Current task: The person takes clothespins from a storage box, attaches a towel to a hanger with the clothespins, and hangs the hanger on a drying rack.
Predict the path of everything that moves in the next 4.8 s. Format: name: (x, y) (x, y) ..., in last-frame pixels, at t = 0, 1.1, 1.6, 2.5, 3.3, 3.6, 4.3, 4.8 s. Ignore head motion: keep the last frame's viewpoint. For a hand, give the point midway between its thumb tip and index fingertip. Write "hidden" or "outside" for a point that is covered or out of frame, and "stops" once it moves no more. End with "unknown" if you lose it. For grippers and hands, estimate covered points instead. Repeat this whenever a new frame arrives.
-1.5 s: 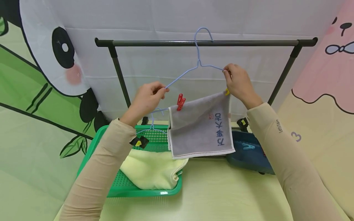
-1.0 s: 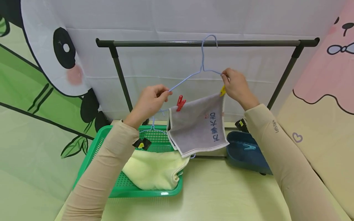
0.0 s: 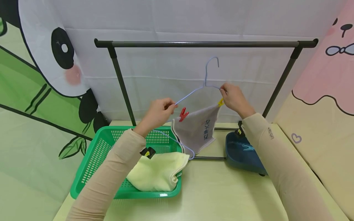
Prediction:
blue wire hanger: (205, 85) (211, 65) (211, 64) (216, 73) (228, 72) (235, 73) (244, 72) (244, 72)
left hand: (172, 108) (176, 94) (177, 92) (185, 99) (197, 100) (204, 100) (211, 99) (206, 103)
right hand: (215, 90) (224, 70) (225, 69) (228, 77) (240, 77) (247, 77) (255, 78) (253, 78)

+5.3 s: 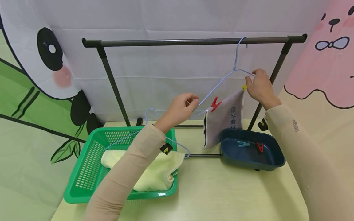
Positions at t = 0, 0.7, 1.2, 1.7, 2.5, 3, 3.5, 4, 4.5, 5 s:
pale yellow towel: (154, 171) (154, 171) (154, 171) (154, 171) (154, 171) (154, 171) (154, 171) (154, 171) (154, 171) (145, 168)
left hand: (194, 101) (166, 107) (151, 115) (143, 119) (143, 123) (143, 124) (142, 127) stops
right hand: (245, 73) (241, 90) (242, 109) (242, 122) unknown

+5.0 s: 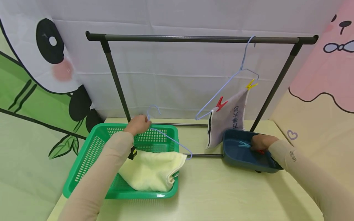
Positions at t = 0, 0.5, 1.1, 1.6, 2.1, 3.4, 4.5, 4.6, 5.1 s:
blue wire hanger: (150, 126) (148, 126) (147, 125) (147, 122) (145, 119) (134, 107) stops
pale yellow towel: (152, 170) (152, 171) (152, 169) (151, 168) (151, 163) (147, 152) (144, 148) stops
red clothespin: (261, 152) (260, 152) (259, 152) (261, 152) (261, 150) (246, 139) (220, 139) (217, 139) (202, 138)
left hand: (144, 124) (144, 122) (143, 122) (142, 123) (141, 118) (129, 106) stops
right hand: (248, 150) (247, 150) (247, 149) (248, 147) (248, 146) (237, 142) (212, 140) (210, 140) (197, 139)

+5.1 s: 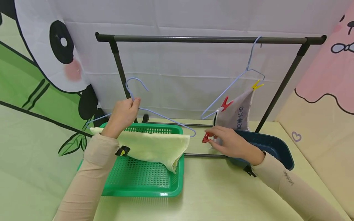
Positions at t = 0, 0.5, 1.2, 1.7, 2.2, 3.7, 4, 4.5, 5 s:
red clothespin: (206, 138) (196, 137) (189, 135) (186, 136) stops
right hand: (201, 138) (193, 137) (185, 136) (182, 136) stops

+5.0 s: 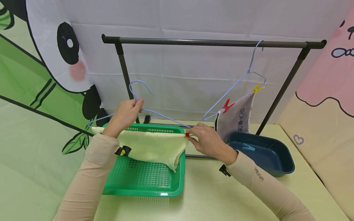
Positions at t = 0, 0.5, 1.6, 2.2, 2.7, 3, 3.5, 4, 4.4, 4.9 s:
red clothespin: (188, 135) (189, 132) (188, 126) stops
right hand: (182, 137) (183, 134) (194, 137) (210, 145) (225, 144) (232, 143) (241, 144) (243, 147) (243, 148) (241, 149)

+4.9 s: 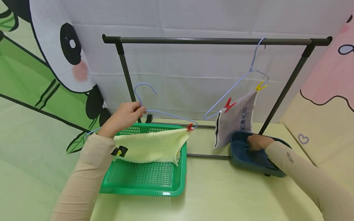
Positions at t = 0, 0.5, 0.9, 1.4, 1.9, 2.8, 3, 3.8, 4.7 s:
blue wire hanger: (145, 110) (146, 111) (147, 111) (147, 111) (146, 112) (146, 109) (144, 108) (141, 100) (141, 93)
pale yellow towel: (150, 147) (150, 146) (150, 146) (150, 147) (150, 147) (150, 146) (149, 144) (150, 139) (154, 133)
red clothespin: (190, 128) (190, 128) (190, 128) (190, 128) (190, 128) (190, 127) (190, 126) (191, 114) (195, 102)
teal clothespin: (248, 147) (247, 150) (247, 150) (247, 150) (247, 151) (240, 143) (239, 143) (237, 145) (236, 148)
left hand: (140, 112) (140, 112) (141, 112) (141, 114) (141, 113) (140, 110) (139, 108) (136, 101) (136, 93)
right hand: (243, 149) (240, 150) (239, 150) (239, 149) (238, 149) (233, 145) (232, 146) (230, 149) (228, 151)

